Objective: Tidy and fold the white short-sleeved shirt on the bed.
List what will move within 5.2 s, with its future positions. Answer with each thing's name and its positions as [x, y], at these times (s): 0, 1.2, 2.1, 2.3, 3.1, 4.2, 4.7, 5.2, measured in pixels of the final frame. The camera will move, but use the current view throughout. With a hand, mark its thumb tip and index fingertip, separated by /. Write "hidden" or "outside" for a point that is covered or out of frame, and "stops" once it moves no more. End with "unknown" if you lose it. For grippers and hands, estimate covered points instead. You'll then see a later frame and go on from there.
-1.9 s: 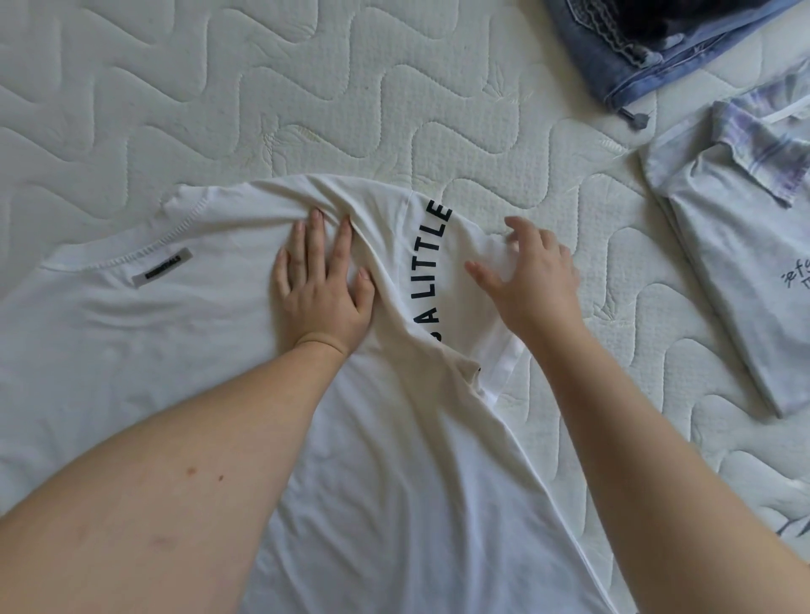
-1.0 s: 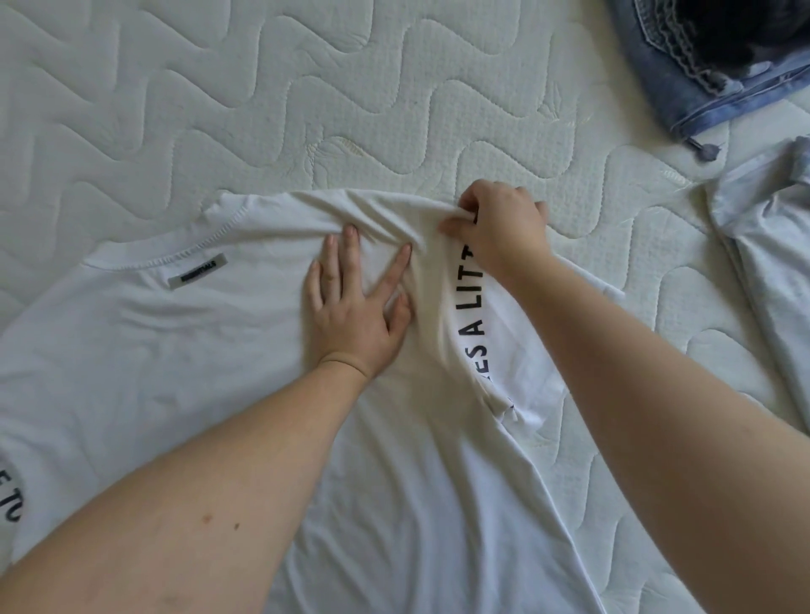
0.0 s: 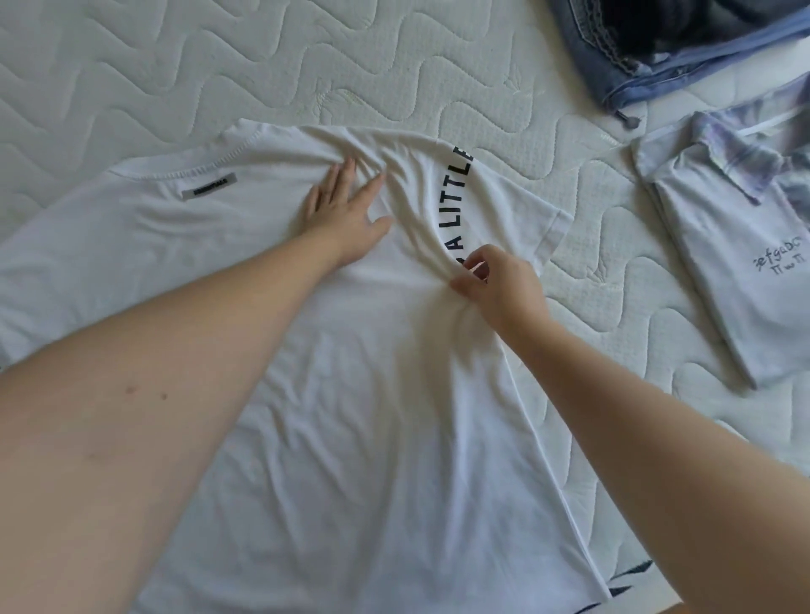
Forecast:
white T-shirt with black sleeve lettering: [291, 367] [277, 382] [307, 380] [295, 381] [274, 358] [228, 360] [223, 373] [225, 384]
left hand: [383, 220]/[375, 171] [550, 509]/[556, 449] [406, 288]/[385, 234] [385, 233]/[360, 187] [366, 170]/[351, 113] [332, 97]/[323, 122] [310, 183]/[294, 170] [316, 315]/[310, 340]
right hand: [452, 274]/[462, 269] [558, 523]/[576, 545] [500, 284]/[534, 283] [477, 259]/[514, 279] [464, 278]/[480, 283] [306, 328]/[280, 295] [325, 370]/[312, 347] [396, 404]/[422, 371]

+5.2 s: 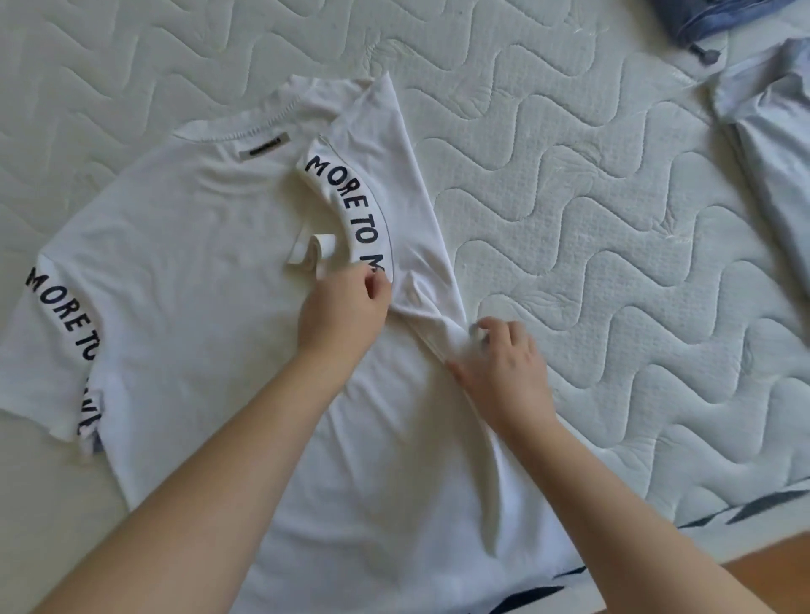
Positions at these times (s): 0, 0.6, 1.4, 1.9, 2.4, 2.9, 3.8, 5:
white T-shirt with black sleeve lettering: [291, 335] [295, 351] [288, 393] [297, 413] [310, 449] [308, 419] [294, 387] [279, 333]
left hand: [374, 271]/[368, 295] [486, 354]/[467, 344] [487, 472]/[486, 470] [492, 518]/[477, 520] [508, 531]/[518, 530] [494, 531]/[489, 537] [456, 477]/[448, 499] [420, 323]/[412, 329]
right hand: [451, 358]/[476, 328] [534, 477]/[534, 459] [592, 577]/[586, 561] [575, 566]/[559, 557] [532, 612]/[564, 584] [578, 592]/outside [549, 523]/[561, 527] [467, 317]/[455, 283]

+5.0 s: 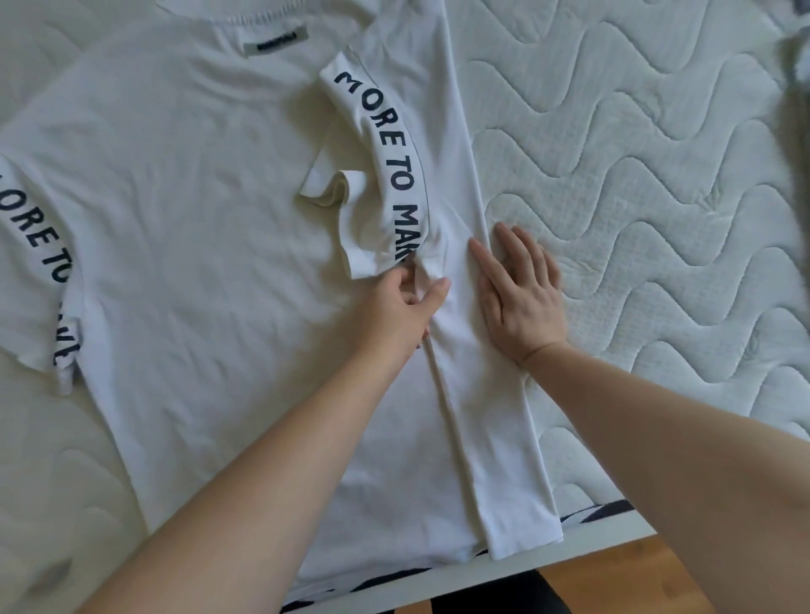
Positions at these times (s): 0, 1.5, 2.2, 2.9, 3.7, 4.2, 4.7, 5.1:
white T-shirt with black sleeve lettering: [285, 272] [286, 288] [288, 291] [284, 281] [276, 264] [279, 286] [292, 305] [299, 313]
left hand: [442, 277]/[432, 282] [306, 172]/[290, 152] [346, 251]/[338, 241] [393, 4]/outside [408, 16]/outside [460, 264]/[451, 209] [450, 338]/[430, 337] [474, 392]/[464, 389]
right hand: [489, 275]/[481, 238] [461, 208]/[452, 160] [457, 210]/[450, 155] [448, 112]/[439, 48] [450, 111]/[439, 57] [446, 104]/[432, 56] [481, 288]/[499, 265] [482, 343]/[502, 356]

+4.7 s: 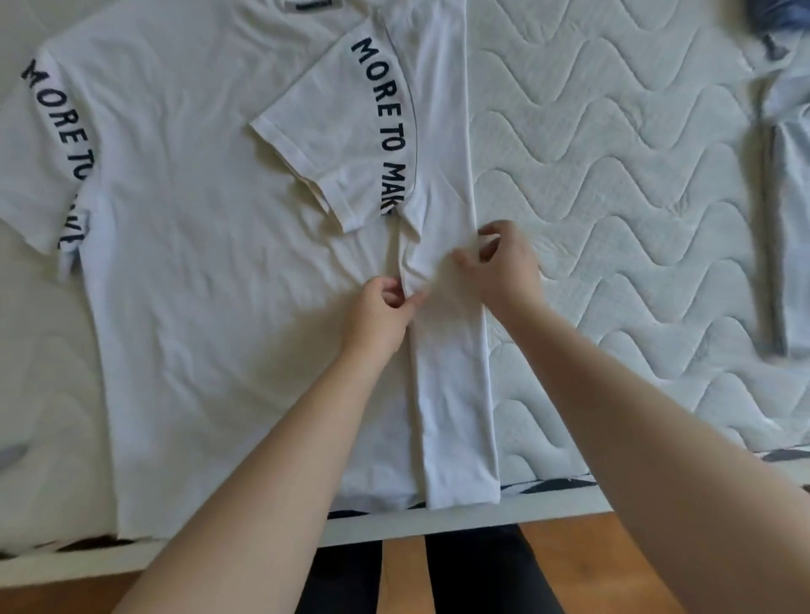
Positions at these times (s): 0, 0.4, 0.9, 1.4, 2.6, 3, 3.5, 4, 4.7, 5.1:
white T-shirt with black sleeve lettering: [285, 234] [289, 233] [285, 239] [287, 242] [292, 245] [280, 240] [278, 236] [277, 233] [283, 246] [295, 255]
left hand: [425, 293]/[406, 290] [438, 347]/[430, 343] [446, 469]/[433, 450] [424, 435]/[407, 454] [307, 114]/[300, 116] [394, 139]/[395, 122] [411, 195]/[422, 191] [404, 139]/[388, 108] [406, 190]/[396, 145] [407, 201]/[396, 148]
right hand: [459, 251]/[479, 235] [453, 303]/[469, 319] [466, 451]/[485, 453] [479, 430]/[508, 440] [392, 119]/[396, 95] [465, 40]/[414, 81] [409, 22]/[423, 37] [401, 59]/[407, 8] [401, 86]/[423, 29] [397, 78]/[418, 19]

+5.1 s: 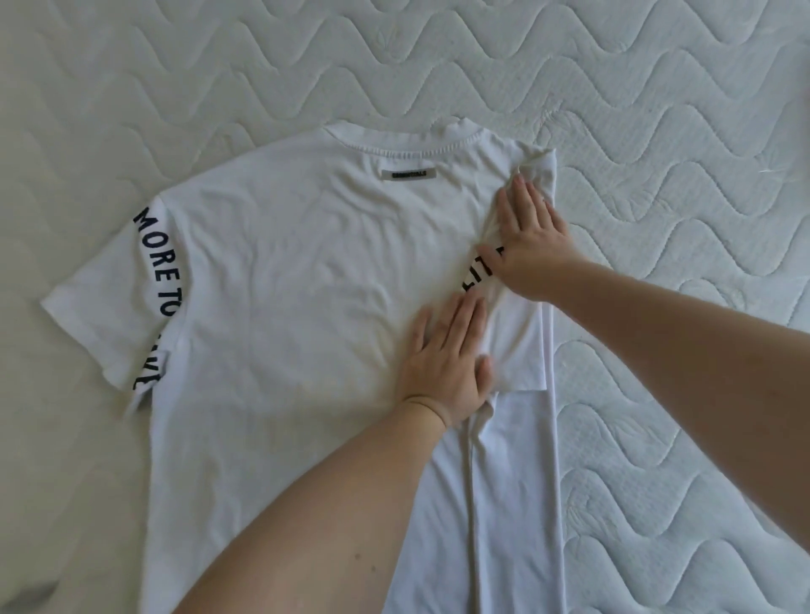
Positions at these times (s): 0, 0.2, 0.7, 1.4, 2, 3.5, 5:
white T-shirt with black sleeve lettering: [354, 392] [363, 389] [348, 399] [357, 382] [350, 390] [411, 377] [392, 391]
left hand: [480, 358]/[473, 303] [488, 350]/[479, 300] [150, 281]/[144, 250] [133, 272]/[110, 271] [166, 238]/[181, 210] [291, 220]/[279, 170] outside
right hand: [481, 239]/[506, 186] [469, 228]/[485, 179] [267, 271]/[264, 229] [261, 243]/[268, 199] [280, 236]/[261, 213] [410, 268]/[419, 244] [299, 541]/[294, 539]

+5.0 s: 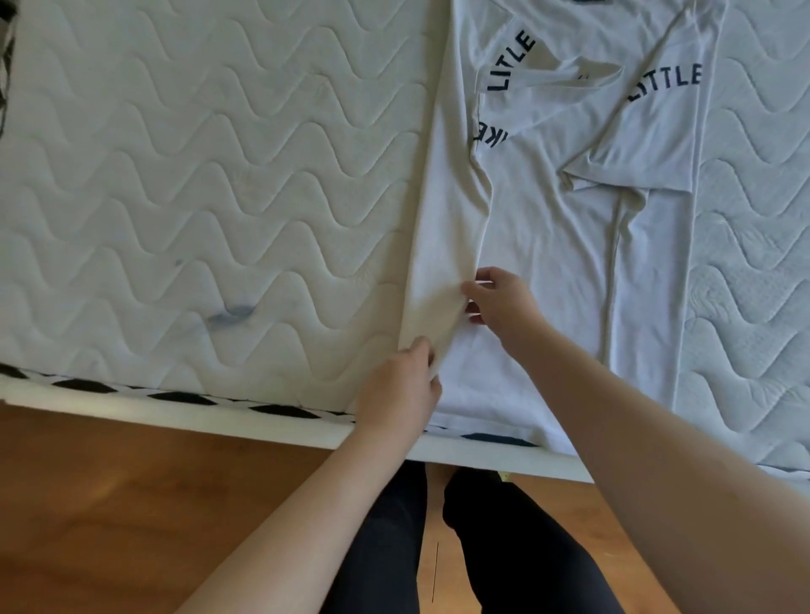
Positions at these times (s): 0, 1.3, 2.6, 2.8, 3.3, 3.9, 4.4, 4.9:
white T-shirt with black sleeve lettering: [557, 177] [570, 206] [563, 197] [561, 198] [561, 198] [560, 184] stops
left hand: [434, 367]/[426, 362] [441, 441]/[424, 410] [384, 407]/[378, 396] [416, 381]/[398, 380] [420, 392]/[397, 379] [415, 347]/[396, 332] [456, 192]/[452, 147] [469, 75]/[478, 76]
right hand: [467, 286]/[463, 284] [472, 397]/[476, 407] [457, 417]/[462, 430] [462, 403]/[472, 426] [466, 396]/[468, 413] [479, 339]/[494, 355] [533, 122]/[557, 141] [570, 75]/[562, 66]

